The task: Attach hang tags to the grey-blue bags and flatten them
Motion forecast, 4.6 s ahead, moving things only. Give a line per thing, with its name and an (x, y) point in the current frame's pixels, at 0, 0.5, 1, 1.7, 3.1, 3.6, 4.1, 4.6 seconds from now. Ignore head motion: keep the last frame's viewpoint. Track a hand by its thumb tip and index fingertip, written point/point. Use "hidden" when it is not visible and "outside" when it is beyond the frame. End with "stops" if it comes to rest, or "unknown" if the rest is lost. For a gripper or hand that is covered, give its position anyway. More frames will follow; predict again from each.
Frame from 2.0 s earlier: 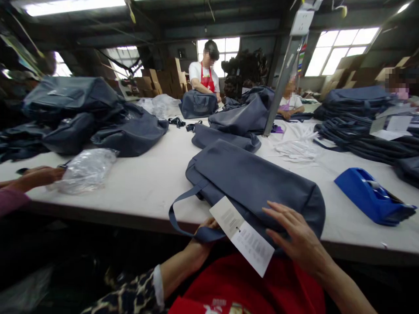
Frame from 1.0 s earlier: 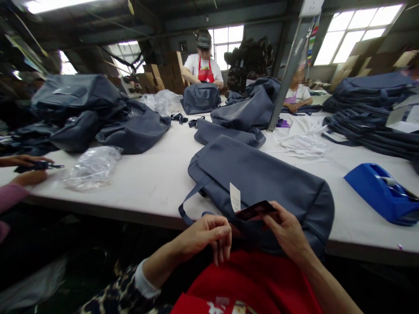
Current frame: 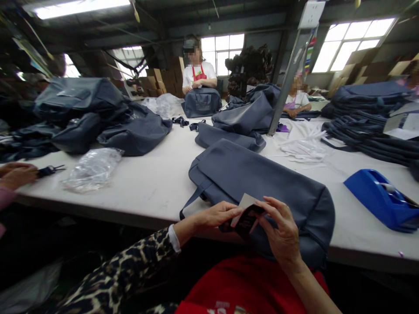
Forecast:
bunch of paper hang tags: (247, 216) (248, 218) (249, 217) (249, 212) (245, 212) (240, 219) (243, 211) (249, 204)
left hand: (243, 209)/(237, 225) (240, 215)/(242, 225) (241, 212)/(246, 217) (238, 229)/(248, 217) (232, 210)/(234, 210) (238, 212)/(245, 214) (232, 203)/(235, 209) (192, 207)/(203, 199)
right hand: (260, 213)/(257, 202) (258, 210)/(257, 201) (255, 219)/(262, 207) (244, 228)/(254, 212) (252, 219)/(246, 223) (245, 227)/(241, 207) (252, 201)/(254, 206) (255, 197)/(258, 200)

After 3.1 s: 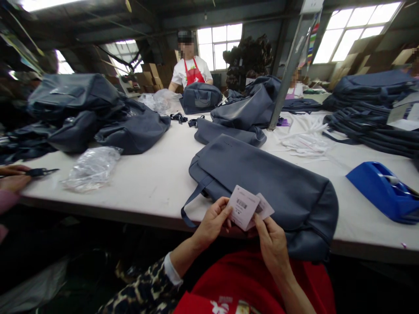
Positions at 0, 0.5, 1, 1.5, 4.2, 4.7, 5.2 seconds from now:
grey-blue bag: (264, 188) (264, 188) (264, 188) (265, 189) (258, 175) (257, 173) (253, 142)
bunch of paper hang tags: (247, 208) (243, 216) (246, 207) (252, 200) (305, 192) (304, 182) hidden
left hand: (234, 206)/(236, 206) (240, 208)/(247, 210) (234, 200)/(237, 205) (194, 204)/(204, 196) unknown
right hand: (254, 215)/(248, 219) (248, 223)/(243, 203) (254, 197)/(256, 202) (257, 193)/(260, 196) (269, 207)/(269, 190) (287, 198)/(284, 183) (340, 145)/(342, 138)

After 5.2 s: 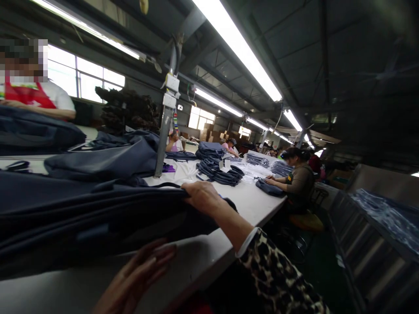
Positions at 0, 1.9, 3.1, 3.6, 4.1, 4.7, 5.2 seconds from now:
grey-blue bag: (98, 218) (242, 188) (188, 189) stops
grey-blue bag: (65, 183) (65, 183) hidden (45, 218) (14, 256) (23, 259) hidden
left hand: (155, 258)/(161, 243) (204, 271)/(208, 253) unknown
right hand: (183, 199)/(185, 193) (256, 206)/(258, 205) (138, 272)/(142, 251) (165, 234)/(166, 230) (170, 246)/(176, 220) (160, 222)/(177, 215) (179, 215)/(190, 208)

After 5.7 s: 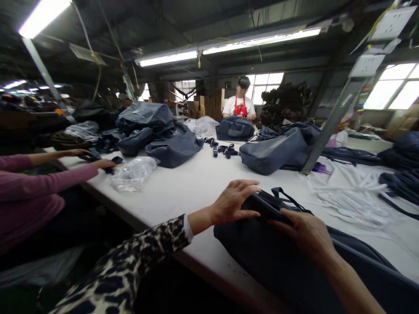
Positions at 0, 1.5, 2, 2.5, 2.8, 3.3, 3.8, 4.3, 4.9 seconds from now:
grey-blue bag: (308, 257) (243, 182) (233, 190) (282, 240) (318, 262) (294, 246) (296, 249) (297, 248) (304, 253)
left hand: (260, 219)/(256, 197) (243, 201)/(236, 211) (230, 207)/(222, 196) (246, 235)/(245, 230) (254, 212)/(251, 207) (244, 216)/(241, 216) (239, 225)/(244, 230) (231, 242)/(253, 246) (261, 266)/(266, 258)

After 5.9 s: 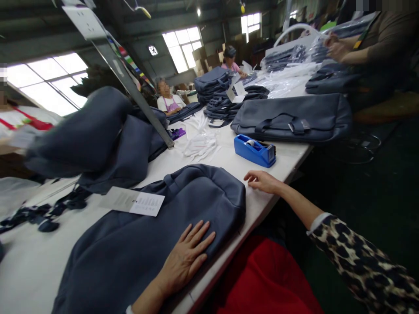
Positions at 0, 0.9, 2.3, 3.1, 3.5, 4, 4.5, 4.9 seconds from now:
grey-blue bag: (154, 240) (146, 243) (136, 244) (116, 258) (110, 267) (104, 270) (98, 277) (110, 271)
right hand: (245, 183)/(241, 180) (219, 205)/(219, 189) outside (105, 312)/(97, 304) outside outside outside outside

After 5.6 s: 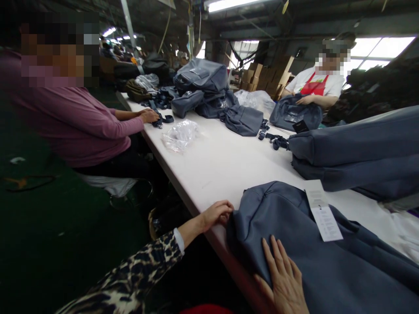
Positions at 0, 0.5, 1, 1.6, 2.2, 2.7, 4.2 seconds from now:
grey-blue bag: (314, 251) (317, 256) (314, 253) (304, 242) (300, 239) (305, 241) hidden
left hand: (234, 210)/(234, 213) (250, 212)/(252, 205) (238, 206)/(238, 207) (234, 209)/(237, 208) (236, 210)/(234, 208) (232, 211)/(230, 212) unknown
right hand: (258, 270)/(264, 243) (257, 271)/(265, 244) (254, 267)/(260, 241) (245, 228)/(246, 229) (242, 232)/(248, 229) (236, 238)/(237, 218) unknown

